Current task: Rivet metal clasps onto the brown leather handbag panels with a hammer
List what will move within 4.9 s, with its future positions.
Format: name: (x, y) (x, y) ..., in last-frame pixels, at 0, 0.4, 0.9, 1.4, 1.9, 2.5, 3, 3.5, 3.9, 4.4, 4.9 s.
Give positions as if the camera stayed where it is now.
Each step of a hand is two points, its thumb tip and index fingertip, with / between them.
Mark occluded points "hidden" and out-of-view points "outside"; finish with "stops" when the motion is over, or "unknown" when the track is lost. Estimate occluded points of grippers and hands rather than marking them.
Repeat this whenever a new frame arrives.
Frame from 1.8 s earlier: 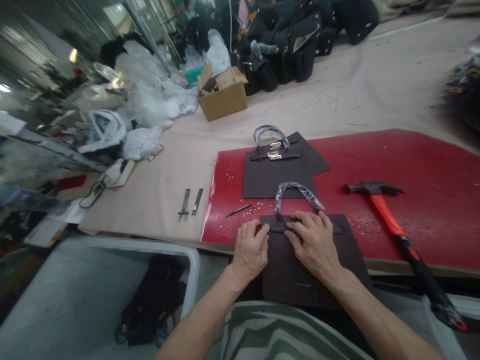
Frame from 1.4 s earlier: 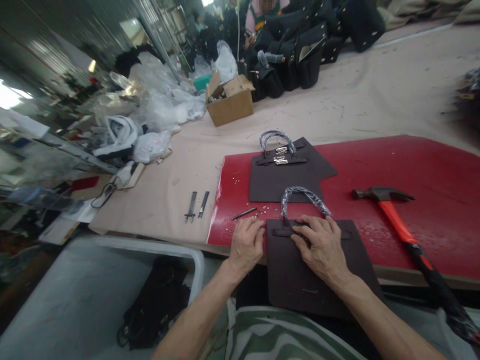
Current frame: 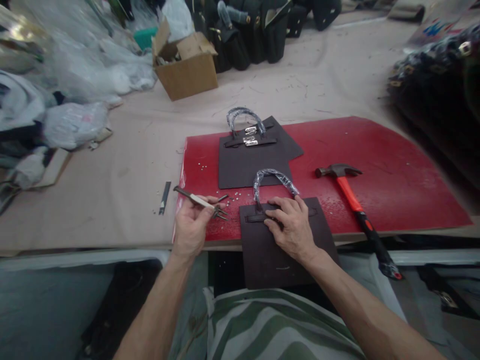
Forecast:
brown leather handbag panel with handle: (285, 242) (285, 242) (285, 242) (285, 242) (280, 245) (287, 249) (287, 244) (284, 244) (286, 253) (285, 247) (285, 245)
two-pronged metal punch tool: (199, 201) (232, 205) (233, 204) (225, 214) (223, 219) (227, 221) (224, 227) (226, 230) (226, 239) (227, 235) (225, 231)
left hand: (213, 205)/(206, 199) (243, 214)/(239, 209) (243, 213)/(239, 209) (236, 217)/(233, 213) (237, 216)/(231, 211) (238, 215)/(234, 210) (236, 215)/(235, 209) (239, 222)/(237, 215) (238, 232)/(236, 228) stops

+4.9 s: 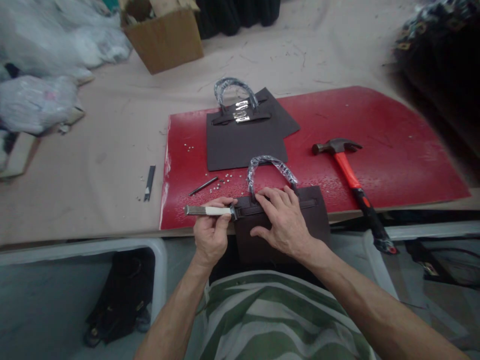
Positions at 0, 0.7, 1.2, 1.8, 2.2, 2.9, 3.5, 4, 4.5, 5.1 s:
two-pronged metal punch tool: (210, 211) (217, 211) (222, 210) (221, 204) (226, 206) (236, 204) (243, 204) (246, 201) (248, 201) (242, 202)
claw hammer with red and black handle: (354, 186) (354, 186) (354, 186) (354, 186) (354, 186) (354, 186) (356, 182) (455, 169) outside (355, 182)
left hand: (229, 211)/(225, 208) (234, 213)/(231, 208) (238, 212)/(236, 207) (237, 210)/(239, 207) (240, 211)/(242, 209) (243, 212)/(247, 208) stops
right hand: (250, 227)/(254, 197) (249, 224)/(254, 197) (250, 225)/(255, 197) (250, 227)/(255, 197) (251, 226)/(255, 197) (253, 225)/(255, 199) (357, 191)/(360, 191) (414, 196)/(390, 209) (381, 256)/(390, 268) (358, 189)/(357, 191)

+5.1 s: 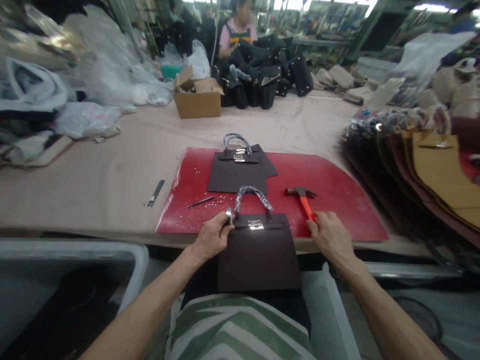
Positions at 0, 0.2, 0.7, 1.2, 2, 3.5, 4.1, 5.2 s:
brown leather handbag panel with handle: (258, 251) (258, 251) (249, 259) (249, 262) (253, 260) (250, 255) (247, 258) (249, 252)
two-pronged metal punch tool: (229, 216) (227, 218) (214, 207) (267, 215) (260, 206) (264, 210) (272, 220) (275, 222)
claw hammer with red and black handle: (311, 216) (316, 226) stops
left hand: (230, 225)/(234, 221) (229, 225)/(233, 221) (230, 216)/(231, 212) (274, 222)/(275, 220) (271, 215)/(271, 214) (271, 220)/(275, 218) (273, 227)/(278, 227) (276, 226)/(278, 226)
right hand: (310, 220)/(311, 222) (294, 234)/(297, 233) (283, 247)/(285, 244) (278, 248)/(274, 242) (283, 238)/(273, 230) (277, 241)/(274, 237) (274, 241)/(271, 245) (314, 233)/(318, 230)

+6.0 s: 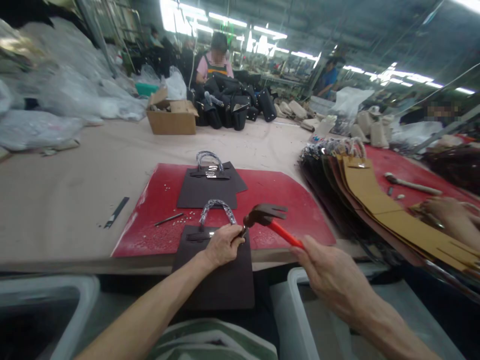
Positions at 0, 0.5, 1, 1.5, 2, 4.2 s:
two-pronged metal punch tool: (243, 231) (245, 226) (237, 229) (214, 218) (154, 266) (145, 214)
claw hammer with red and black handle: (294, 241) (292, 247) (276, 232) stops
left hand: (241, 235)/(243, 236) (241, 235)/(243, 236) (240, 236)/(243, 226) (222, 221)/(221, 219) (161, 262)/(157, 259) unknown
right hand: (301, 242)/(311, 260) (285, 247)/(288, 266) (257, 240)/(257, 236) (246, 250)/(247, 234) (233, 268)/(234, 252) (246, 269)/(242, 265)

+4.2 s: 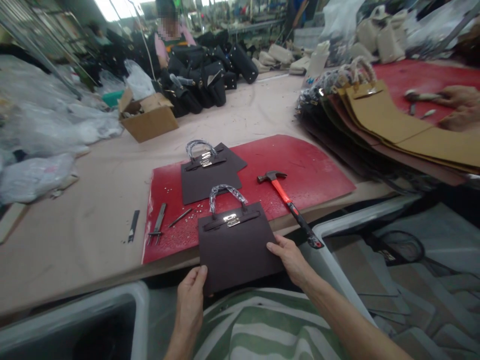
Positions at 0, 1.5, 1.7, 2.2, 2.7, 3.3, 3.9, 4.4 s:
right hand: (266, 244)/(263, 241) (271, 264)/(271, 241) (293, 285)/(292, 274) (272, 212)/(265, 207) (271, 218)/(262, 200) (270, 218)/(261, 199) (272, 218)/(262, 201) (280, 229)/(267, 211)

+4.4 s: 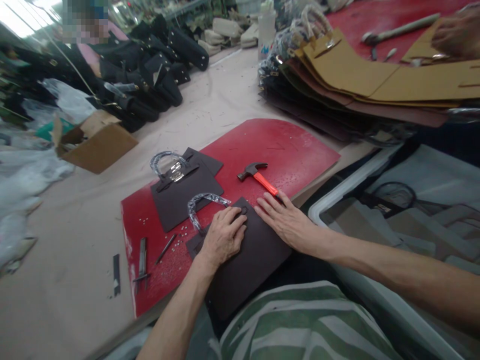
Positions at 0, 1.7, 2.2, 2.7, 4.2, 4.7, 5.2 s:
brown leather handbag panel with handle: (239, 255) (239, 255) (239, 255) (234, 255) outside outside (208, 264)
right hand: (276, 224)/(257, 209) (325, 305)/(324, 306) (281, 238)/(272, 238) (268, 249)/(262, 241) unknown

